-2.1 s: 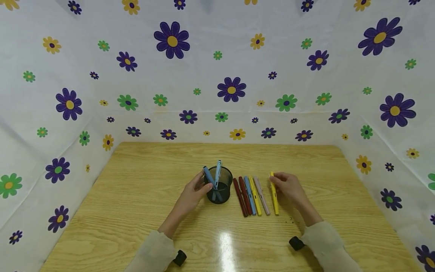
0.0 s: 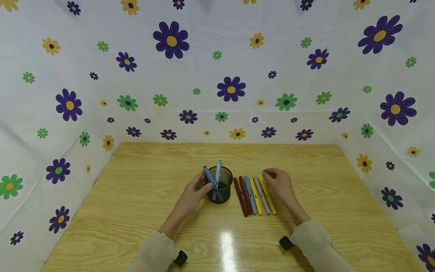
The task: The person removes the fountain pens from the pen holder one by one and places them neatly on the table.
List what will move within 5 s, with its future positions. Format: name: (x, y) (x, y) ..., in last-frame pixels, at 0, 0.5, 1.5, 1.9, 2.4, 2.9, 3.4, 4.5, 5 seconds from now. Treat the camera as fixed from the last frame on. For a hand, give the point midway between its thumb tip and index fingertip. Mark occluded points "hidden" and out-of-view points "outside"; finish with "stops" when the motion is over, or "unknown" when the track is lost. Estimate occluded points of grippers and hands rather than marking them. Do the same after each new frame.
light blue fountain pen: (217, 177) (217, 177) (217, 177) (217, 178) (220, 177) (226, 175) (235, 167) (268, 161) (293, 169)
right hand: (263, 171) (249, 165) (223, 161) (217, 165) (222, 164) (231, 159) (242, 154) (277, 150) (298, 156)

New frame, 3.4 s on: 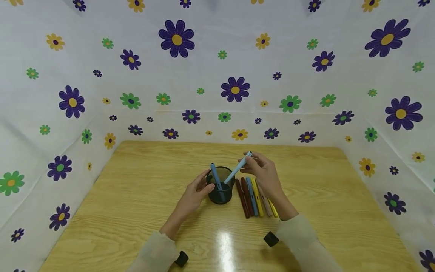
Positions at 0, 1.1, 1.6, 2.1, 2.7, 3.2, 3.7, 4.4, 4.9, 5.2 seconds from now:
light blue fountain pen: (238, 168) (272, 163) (296, 171) (307, 178) (310, 181) (298, 187) (287, 190) (282, 194) (280, 195) (279, 196)
right hand: (245, 155) (281, 152) (302, 158) (311, 165) (311, 166) (298, 171) (284, 173) (276, 178) (273, 181) (273, 181)

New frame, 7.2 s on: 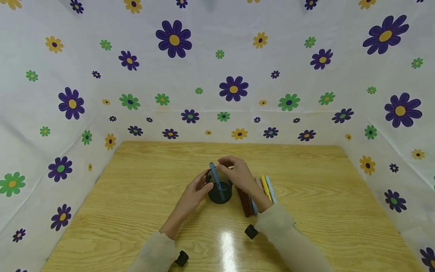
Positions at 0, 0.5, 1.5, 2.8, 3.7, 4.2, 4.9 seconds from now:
medium blue fountain pen: (217, 180) (218, 181) (223, 177) (238, 168) (259, 166) (274, 172) (289, 176)
right hand: (218, 163) (212, 165) (225, 164) (246, 155) (267, 155) (280, 158) (293, 161)

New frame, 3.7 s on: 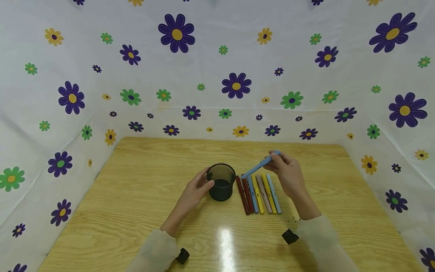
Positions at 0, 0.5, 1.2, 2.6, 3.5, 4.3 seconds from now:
medium blue fountain pen: (261, 165) (276, 170) (291, 175) (295, 191) (286, 194) (280, 193)
right hand: (269, 153) (282, 156) (295, 160) (296, 173) (284, 176) (275, 176)

